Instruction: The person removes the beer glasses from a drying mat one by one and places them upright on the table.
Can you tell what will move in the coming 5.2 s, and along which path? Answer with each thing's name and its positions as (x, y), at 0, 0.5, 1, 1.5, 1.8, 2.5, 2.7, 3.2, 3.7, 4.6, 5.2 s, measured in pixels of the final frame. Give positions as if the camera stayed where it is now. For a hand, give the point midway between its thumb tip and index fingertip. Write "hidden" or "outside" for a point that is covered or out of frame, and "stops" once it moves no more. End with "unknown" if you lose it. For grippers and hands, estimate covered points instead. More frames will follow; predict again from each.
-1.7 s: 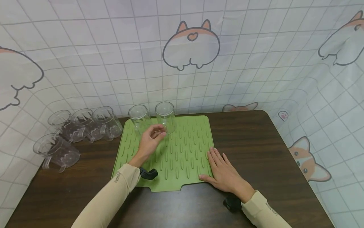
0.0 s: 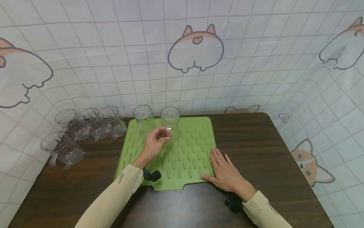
clear beer mug: (171, 121) (173, 125) (173, 129) (170, 132) (170, 134) (170, 136) (171, 138) (171, 139) (171, 139) (173, 141) (174, 142)
left hand: (171, 134) (171, 139) (170, 143) (168, 147) (167, 150) (165, 152) (164, 153) (162, 157) (167, 155) (170, 159) (171, 160)

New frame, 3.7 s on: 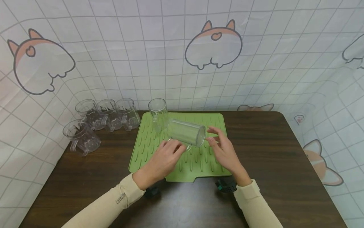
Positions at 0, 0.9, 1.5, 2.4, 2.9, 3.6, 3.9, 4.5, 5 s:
clear beer mug: (186, 132) (187, 135) (188, 136) (190, 134) (195, 132) (196, 130) (196, 130) (195, 130) (193, 131)
left hand: (181, 148) (184, 153) (185, 154) (184, 149) (177, 143) (175, 142) stops
right hand: (207, 131) (201, 136) (201, 138) (204, 136) (208, 135) (210, 133) (209, 133) (208, 134) (206, 135)

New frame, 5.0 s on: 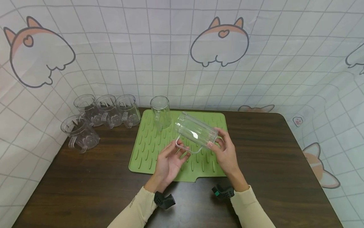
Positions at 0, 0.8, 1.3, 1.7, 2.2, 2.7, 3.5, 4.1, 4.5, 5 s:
clear beer mug: (197, 130) (196, 132) (195, 132) (192, 130) (187, 129) (180, 128) (161, 129) (142, 130) (131, 132) (121, 131)
left hand: (178, 141) (177, 142) (178, 142) (174, 142) (170, 142) (165, 140) (147, 141) (132, 144) (123, 145) (114, 144)
right hand: (210, 135) (209, 135) (211, 134) (215, 131) (221, 132) (227, 135) (224, 146) (221, 153) unknown

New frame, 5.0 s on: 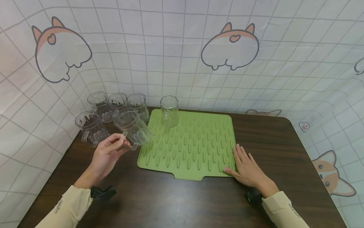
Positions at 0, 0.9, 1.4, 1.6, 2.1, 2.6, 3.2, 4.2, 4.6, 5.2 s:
clear beer mug: (133, 128) (117, 128) stops
left hand: (126, 140) (116, 138) (114, 139) (114, 139) (113, 138) (107, 136) (108, 125) (140, 121) (153, 120) (161, 120)

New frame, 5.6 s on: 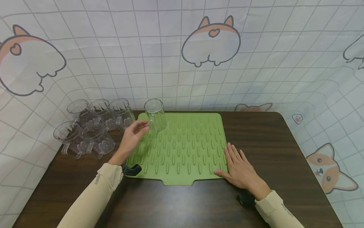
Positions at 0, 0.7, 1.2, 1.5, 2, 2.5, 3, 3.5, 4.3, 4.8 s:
clear beer mug: (156, 115) (156, 115) (156, 115) (155, 116) (155, 118) (154, 118) (154, 118) (157, 119) (164, 126) (168, 130)
left hand: (150, 124) (152, 125) (154, 126) (154, 126) (153, 128) (152, 130) (151, 131) (152, 133) (154, 140) (157, 146)

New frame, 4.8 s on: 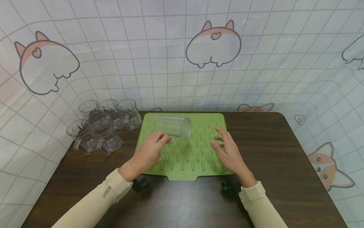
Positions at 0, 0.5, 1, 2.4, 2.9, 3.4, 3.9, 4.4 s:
clear beer mug: (173, 127) (178, 132) (184, 135) (185, 140) (190, 136) (194, 131) stops
left hand: (163, 143) (171, 147) (180, 152) (186, 156) (181, 149) (176, 142) (171, 135) (172, 137)
right hand: (211, 133) (206, 133) (204, 135) (198, 141) (202, 139) (207, 135) stops

